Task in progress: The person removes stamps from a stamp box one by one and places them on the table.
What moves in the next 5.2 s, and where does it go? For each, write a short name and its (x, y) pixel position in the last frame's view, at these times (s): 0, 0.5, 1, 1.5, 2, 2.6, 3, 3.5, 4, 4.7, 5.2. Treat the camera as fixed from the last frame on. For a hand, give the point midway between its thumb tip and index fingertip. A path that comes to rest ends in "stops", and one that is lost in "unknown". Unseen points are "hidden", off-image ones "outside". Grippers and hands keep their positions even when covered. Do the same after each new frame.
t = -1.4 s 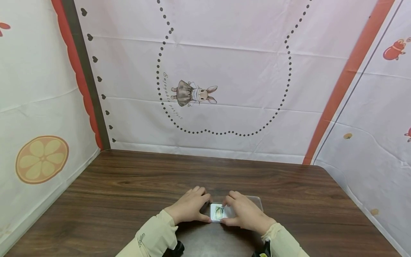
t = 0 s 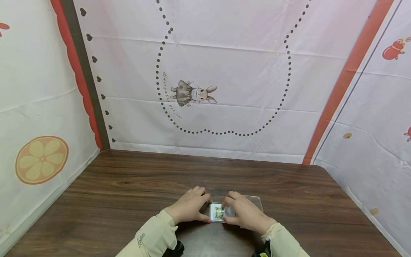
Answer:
green and white postage stamp: (220, 213) (220, 212) (221, 212) (221, 212) (223, 212) (224, 212) (224, 212) (225, 211) (227, 212) (232, 213) (234, 214)
right hand: (220, 215) (221, 214) (221, 214) (222, 214) (223, 214) (225, 214) (225, 214) (226, 214) (227, 214) (232, 215) (235, 216)

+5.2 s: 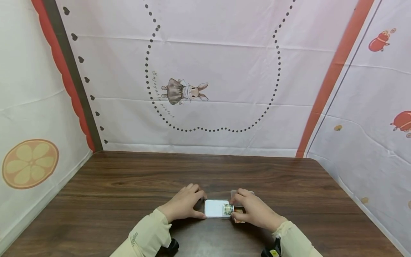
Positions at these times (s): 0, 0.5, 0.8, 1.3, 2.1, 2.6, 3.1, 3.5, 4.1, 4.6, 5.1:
green and white postage stamp: (228, 210) (229, 210) (230, 210) (232, 211) (235, 212) (236, 211) (238, 211) (239, 211) (239, 212) (241, 212) (242, 211)
right hand: (229, 212) (230, 212) (231, 212) (232, 212) (235, 214) (237, 214) (238, 213) (239, 214) (240, 214) stops

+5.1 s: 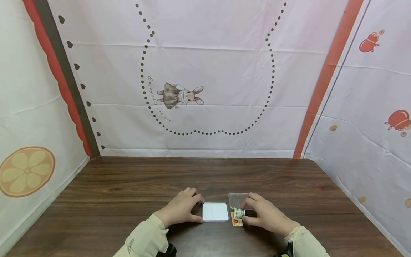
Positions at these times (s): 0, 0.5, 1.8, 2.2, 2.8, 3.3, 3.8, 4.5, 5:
green and white postage stamp: (240, 213) (241, 213) (245, 213) (245, 213) (247, 215) (244, 221) stops

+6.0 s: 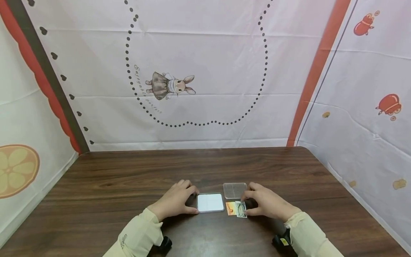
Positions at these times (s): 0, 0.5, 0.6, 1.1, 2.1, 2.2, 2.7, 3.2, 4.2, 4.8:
right hand: (240, 210) (241, 209) (241, 209) (241, 209) (239, 203) (240, 202) (240, 201) (240, 200) (239, 198) (240, 196)

